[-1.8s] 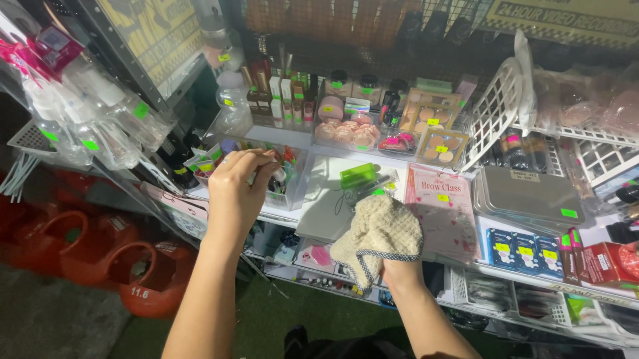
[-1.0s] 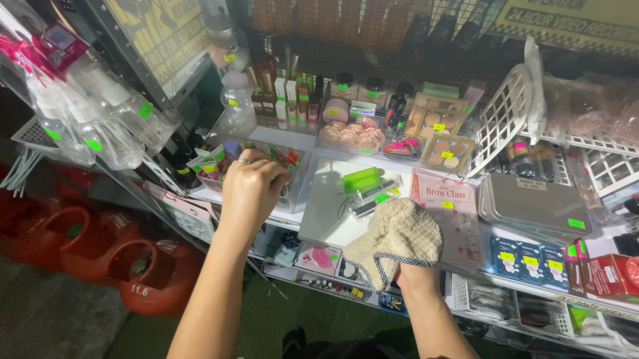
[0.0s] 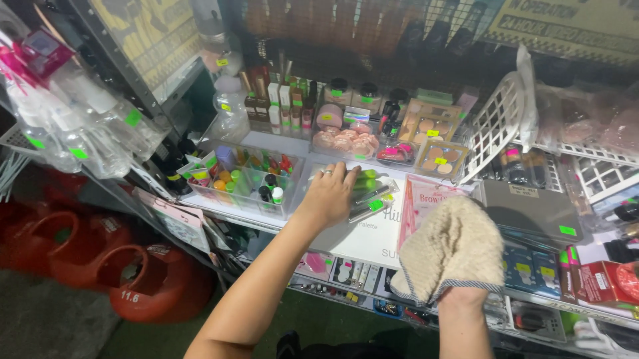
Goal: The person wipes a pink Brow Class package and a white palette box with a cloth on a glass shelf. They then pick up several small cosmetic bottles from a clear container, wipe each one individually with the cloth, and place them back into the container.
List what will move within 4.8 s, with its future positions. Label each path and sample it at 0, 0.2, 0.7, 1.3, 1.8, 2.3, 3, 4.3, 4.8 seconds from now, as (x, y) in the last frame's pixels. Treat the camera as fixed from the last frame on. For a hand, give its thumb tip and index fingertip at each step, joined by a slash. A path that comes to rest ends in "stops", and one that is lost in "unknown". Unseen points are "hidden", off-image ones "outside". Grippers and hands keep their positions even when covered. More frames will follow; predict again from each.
beige cloth with striped edge: (451, 249) (437, 246) (425, 230) (379, 236) (362, 243) (365, 258) (384, 262) (470, 280) (408, 245)
pair of green tubes: (365, 181) (369, 179) (357, 206) (336, 258) (313, 265) (221, 181) hidden (247, 193) (247, 193)
pair of slim silver tubes: (371, 202) (371, 202) (371, 202) (371, 202) (371, 202) (371, 202) (371, 202) (385, 200) (382, 252)
left hand: (345, 195)/(358, 166) (347, 191)/(355, 163) (389, 244)/(400, 208) (357, 263)/(342, 232) (339, 274)/(322, 244) (227, 166)/(215, 165) (257, 188)/(249, 164) (381, 215)/(375, 190) (387, 263)/(384, 237)
right hand: (474, 227)/(449, 206) (469, 231)/(444, 206) (412, 222)/(414, 204) (379, 237)/(360, 216) (333, 254)/(332, 239) (355, 258)/(363, 239) (391, 257)/(382, 244) (447, 277)/(455, 245) (390, 240)/(391, 223)

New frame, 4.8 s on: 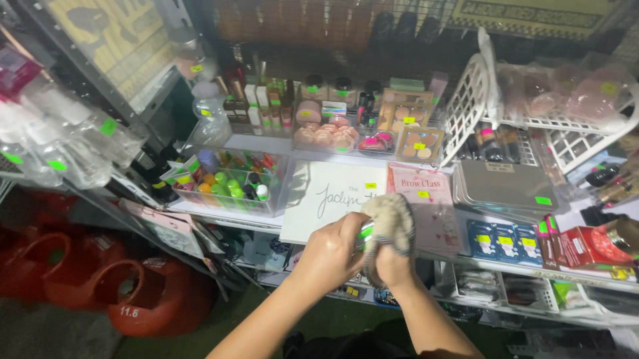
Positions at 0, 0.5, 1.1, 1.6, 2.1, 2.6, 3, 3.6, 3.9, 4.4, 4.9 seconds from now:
beige cloth with striped edge: (389, 227) (346, 246) (321, 241) (335, 246) (339, 248) (340, 247) (339, 248) (346, 248) stops
pair of slim silver tubes: (363, 235) (313, 215) (203, 185) (209, 175) (225, 164) (223, 164) (222, 164) (221, 161) (220, 194) (218, 239) (203, 243)
left hand: (370, 245)/(365, 221) (332, 226)/(312, 196) (210, 180)/(196, 169) (219, 170)/(203, 168) (231, 163)/(218, 158) (249, 171)/(240, 163) (231, 161)/(214, 159) (231, 161)/(221, 148) (228, 216)/(241, 185) (228, 222)/(243, 183) (213, 225)/(236, 177)
right hand: (372, 224)/(372, 208) (319, 247)/(320, 216) (316, 237)/(307, 216) (332, 246)/(326, 226) (336, 246)/(330, 226) (334, 249)/(328, 233) (333, 248)/(328, 233) (343, 247)/(338, 231) (345, 244)/(342, 227) (341, 245)/(338, 229) (340, 245)/(337, 228)

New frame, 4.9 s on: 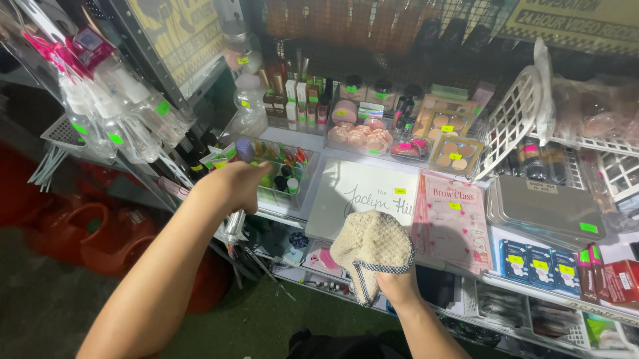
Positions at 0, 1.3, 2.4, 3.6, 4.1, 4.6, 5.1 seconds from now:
beige cloth with striped edge: (371, 249) (380, 252) (371, 249) (371, 256) (365, 244) (361, 214) (349, 205)
pair of slim silver tubes: (234, 225) (241, 155) hidden hidden hidden hidden hidden
left hand: (245, 209)/(270, 166) (264, 156)/(247, 163) (238, 164)/(236, 154) (242, 164)/(245, 165) (240, 171)/(242, 168) (241, 174)/(242, 164) (236, 166)/(237, 158)
right hand: (367, 245)/(365, 227) (376, 248)/(373, 232) (374, 252)/(373, 219) (382, 249)/(368, 226) (379, 225)/(362, 201) (381, 189)/(360, 172) (370, 185)/(344, 177)

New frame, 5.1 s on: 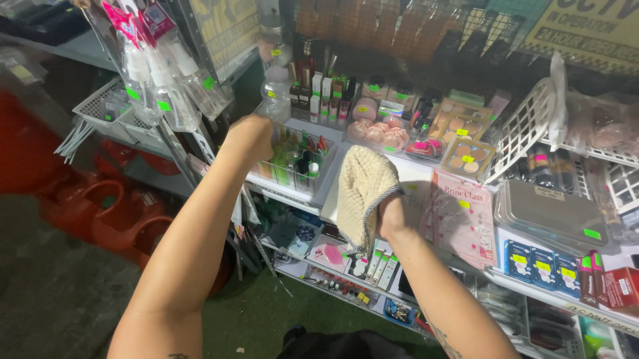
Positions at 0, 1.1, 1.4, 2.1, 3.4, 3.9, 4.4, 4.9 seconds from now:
beige cloth with striped edge: (364, 194) (366, 176) (362, 163) (394, 159) (307, 130) (294, 130) (286, 134) (312, 128)
small orange lip balm tube: hidden (311, 127) (327, 125) (365, 119) (281, 132) (271, 137) (262, 142) (280, 114)
left hand: (261, 147)/(262, 140) (302, 116)/(302, 106) (358, 122)/(357, 115) (369, 131)/(359, 87) (263, 156)/(260, 151) (262, 164)/(262, 142) (241, 142)/(245, 127) (269, 109)/(272, 102)
right hand: (387, 177)/(362, 168) (377, 150)/(362, 136) (365, 139)/(362, 120) (388, 140)/(395, 121) (295, 128)/(294, 113) (288, 127)/(289, 120) (285, 128)/(287, 126) (307, 120)/(298, 107)

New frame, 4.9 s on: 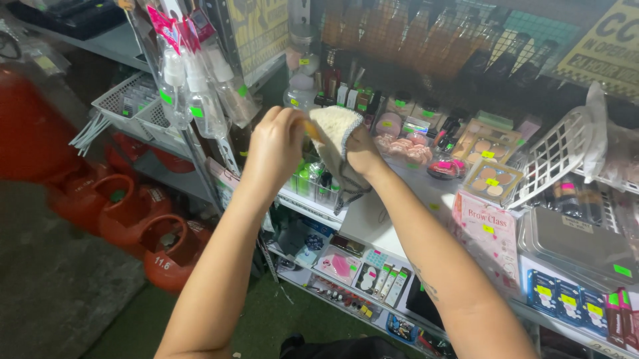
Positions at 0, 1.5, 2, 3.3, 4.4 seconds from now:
beige cloth with striped edge: (336, 143) (400, 150) (428, 159) (423, 169) (377, 184)
small orange lip balm tube: (310, 130) (386, 148) (309, 127) hidden hidden
left hand: (300, 123)/(303, 117) (390, 155)/(389, 102) (321, 138)/(315, 111) (288, 163)/(289, 154) (401, 141)/(404, 126)
right hand: (332, 135)/(324, 121) (414, 130)/(399, 127) (454, 125)/(442, 119) (446, 135)/(426, 133) (389, 160)/(386, 140)

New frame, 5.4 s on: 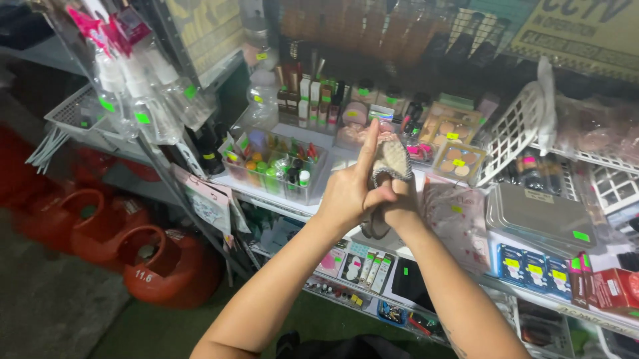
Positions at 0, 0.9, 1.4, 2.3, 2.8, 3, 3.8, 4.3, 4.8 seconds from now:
beige cloth with striped edge: (387, 172) (358, 162) (363, 165) (345, 168) (339, 179) (366, 173) (362, 170) (344, 179) (371, 175)
small lip balm tube with green sticker: hidden hidden hidden hidden hidden (353, 142) (338, 165) (328, 181) (247, 145)
left hand: (400, 197)/(372, 124) (273, 145)/(264, 127) (261, 158)/(257, 153) (258, 158)/(267, 146) (344, 145)/(342, 129) (357, 152)/(355, 132) (358, 170)/(334, 127) (329, 187)/(311, 138) (253, 149)/(238, 131)
right hand: (380, 166)/(381, 141) (369, 140)/(360, 132) (375, 139)/(365, 134) (349, 147)/(342, 137) (347, 153)/(337, 137) (366, 150)/(361, 133) (349, 174)/(350, 154) (352, 170)/(339, 152) (398, 140)/(377, 128)

